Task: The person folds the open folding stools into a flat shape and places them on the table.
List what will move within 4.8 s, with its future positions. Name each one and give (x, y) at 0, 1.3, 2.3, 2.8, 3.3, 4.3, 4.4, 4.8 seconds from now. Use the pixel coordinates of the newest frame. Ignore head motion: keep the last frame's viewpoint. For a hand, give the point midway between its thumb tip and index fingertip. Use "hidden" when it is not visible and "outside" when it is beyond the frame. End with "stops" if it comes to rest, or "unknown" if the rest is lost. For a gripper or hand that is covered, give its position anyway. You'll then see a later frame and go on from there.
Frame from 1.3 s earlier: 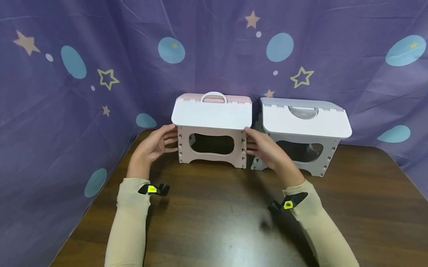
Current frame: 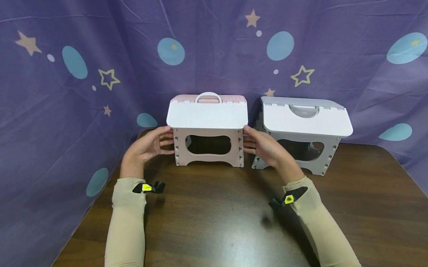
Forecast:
right hand: (238, 130) (233, 133) (230, 137) stops

